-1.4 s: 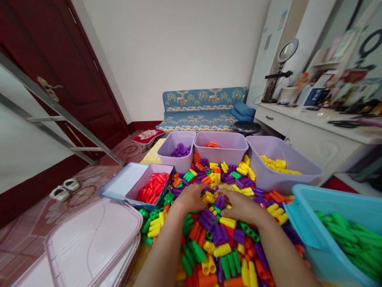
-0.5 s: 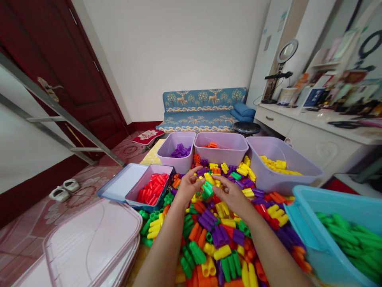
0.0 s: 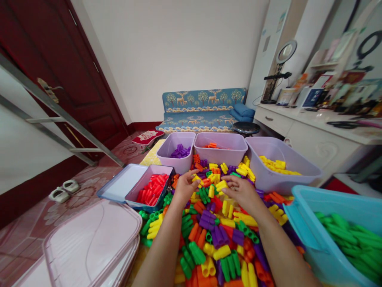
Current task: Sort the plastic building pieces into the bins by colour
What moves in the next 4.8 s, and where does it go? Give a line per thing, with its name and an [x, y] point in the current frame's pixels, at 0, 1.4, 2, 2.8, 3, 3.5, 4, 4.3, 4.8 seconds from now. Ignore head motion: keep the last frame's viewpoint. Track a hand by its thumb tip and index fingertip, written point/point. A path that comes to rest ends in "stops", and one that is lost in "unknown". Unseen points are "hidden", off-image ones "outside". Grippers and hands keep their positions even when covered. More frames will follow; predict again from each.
yellow building piece: hidden hidden hidden [214, 191] [218, 186] [224, 182] [262, 160] hidden hidden
green three-tube piece: hidden hidden hidden hidden hidden hidden [220, 188] [220, 188] [221, 197]
left hand: [203, 181]/[200, 171] [203, 193]/[205, 185] [193, 188]/[191, 180] [207, 186]/[208, 181] [206, 189]/[208, 185] [207, 197]/[207, 192] [204, 192]/[206, 186] [196, 185]/[194, 172] [203, 194]/[207, 181]
right hand: [224, 188]/[223, 178] [244, 214]/[233, 203] [221, 200]/[217, 185] [216, 195]/[212, 187] [220, 189]/[217, 182] [222, 182]/[223, 178] [266, 166]/[272, 161] [224, 185]/[224, 174] [217, 204]/[211, 193]

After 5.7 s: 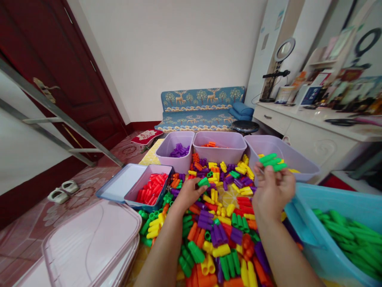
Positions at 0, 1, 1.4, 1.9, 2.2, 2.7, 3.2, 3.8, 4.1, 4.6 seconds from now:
green three-tube piece: [204, 183] [210, 184] [213, 183] [348, 180] hidden hidden hidden hidden hidden hidden
left hand: [207, 187]/[204, 190] [212, 190]/[216, 186] [213, 186]/[211, 183] [209, 184]/[209, 182] [204, 186]/[205, 180] [210, 196]/[210, 179] [219, 192]/[217, 173] [215, 186]/[214, 177] stops
right hand: [269, 168]/[273, 166] [215, 186]/[214, 177] [215, 187]/[213, 182] [347, 183]/[337, 168] [305, 172]/[293, 162] [215, 195]/[213, 180] [219, 179]/[220, 170] [218, 181]/[216, 174] [219, 179]/[217, 175] [213, 186]/[212, 174]

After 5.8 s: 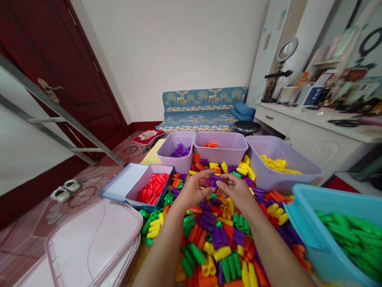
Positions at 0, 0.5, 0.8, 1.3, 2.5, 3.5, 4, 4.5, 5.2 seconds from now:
purple building piece: [206, 183] [199, 190] [188, 155] hidden hidden hidden hidden hidden hidden
left hand: [215, 191]/[215, 173] [207, 198]/[215, 190] [192, 166]/[181, 151] [202, 196]/[203, 188] [205, 196]/[207, 189] [210, 194]/[210, 174] [207, 183]/[207, 180] [206, 194]/[208, 177] [204, 189]/[210, 181]
right hand: [216, 181]/[218, 179] [221, 186]/[220, 186] [220, 185]/[219, 185] [219, 202]/[217, 194] [219, 197]/[214, 194] [219, 195]/[220, 181] [219, 190]/[218, 193] [220, 200]/[216, 190] [219, 199]/[217, 193]

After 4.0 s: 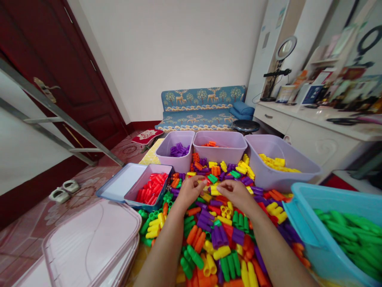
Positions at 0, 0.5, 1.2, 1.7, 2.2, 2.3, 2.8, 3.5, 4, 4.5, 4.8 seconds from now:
red building piece: [205, 182] hidden hidden [204, 171] hidden hidden hidden hidden hidden hidden hidden
yellow building piece: hidden hidden hidden [218, 185] [217, 186] [217, 186] [217, 187] [297, 169] hidden hidden hidden
yellow building piece: hidden hidden hidden hidden hidden hidden hidden hidden [213, 193] [215, 181] [219, 187]
yellow building piece: hidden hidden hidden hidden hidden hidden [206, 190] [202, 184] [206, 185] [209, 182] [206, 186]
left hand: [206, 183]/[206, 179] [205, 193]/[207, 176] [203, 188]/[209, 180] [204, 176]/[204, 171] [154, 168]/[159, 165] [160, 164]/[166, 162] [206, 197]/[211, 187] [206, 188]/[203, 180] [211, 198]/[212, 179] [216, 189]/[215, 181] [207, 192]/[211, 184]
right hand: [218, 189]/[217, 192] [219, 199]/[216, 189] [218, 198]/[216, 193] [217, 198]/[215, 190] [217, 198]/[216, 195] [217, 199]/[216, 194] [217, 196]/[216, 196] [238, 170]/[234, 169] [218, 198]/[208, 182] [216, 184]/[213, 180] [222, 191]/[219, 188]

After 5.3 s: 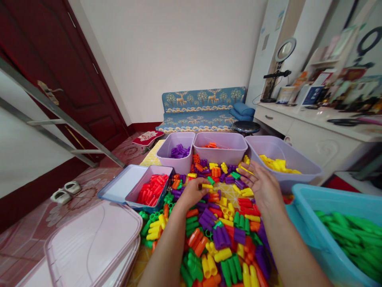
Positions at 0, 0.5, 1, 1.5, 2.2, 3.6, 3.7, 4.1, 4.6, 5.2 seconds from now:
pile of mixed-colour building pieces: [219, 227] [218, 227] [219, 227] [219, 228] [219, 228] [219, 227] [219, 227] [224, 235] [224, 218] [220, 194]
red building piece: hidden hidden [213, 183] [212, 184] [196, 165] hidden hidden hidden hidden hidden
left hand: [208, 190]/[210, 185] [199, 187]/[195, 173] [213, 194]/[217, 180] [211, 180]/[208, 178] [197, 169]/[193, 165] [211, 192]/[211, 174] [212, 186]/[211, 170] [225, 201]/[227, 190] outside/[219, 260] [197, 213]/[201, 194]
right hand: [254, 164]/[250, 164] [221, 196]/[219, 186] [217, 198]/[214, 182] [214, 193]/[213, 180] [219, 181]/[216, 187] [221, 192]/[221, 176] [220, 189]/[221, 174] [221, 200]/[216, 188] outside/[234, 272] [228, 192]/[222, 179]

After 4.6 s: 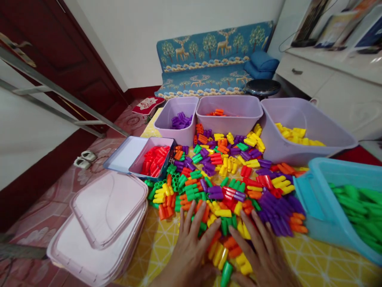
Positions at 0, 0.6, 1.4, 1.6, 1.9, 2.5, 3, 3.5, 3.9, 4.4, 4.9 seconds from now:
pile of mixed-colour building pieces: [226, 187] [224, 169] [224, 170] [224, 171] [225, 171] [226, 172] [227, 172] [230, 172] [229, 172] [234, 173] [235, 175]
left hand: [214, 261]/[218, 222] [198, 185]/[203, 169] [169, 227]/[173, 213] [173, 222]/[174, 207] [180, 223]/[185, 213] [182, 234]/[190, 229] [174, 197]/[168, 182] [175, 204]/[169, 191] [185, 234]/[174, 209] [214, 201]/[200, 173] [210, 190]/[199, 168]
right hand: [235, 266]/[231, 231] [232, 166]/[227, 153] [180, 188]/[183, 191] [170, 192]/[166, 193] [155, 195]/[137, 180] [159, 199]/[158, 198] [202, 174]/[200, 175] [166, 190]/[167, 171] [170, 184]/[172, 181] [218, 188]/[215, 174] [281, 255]/[299, 231]

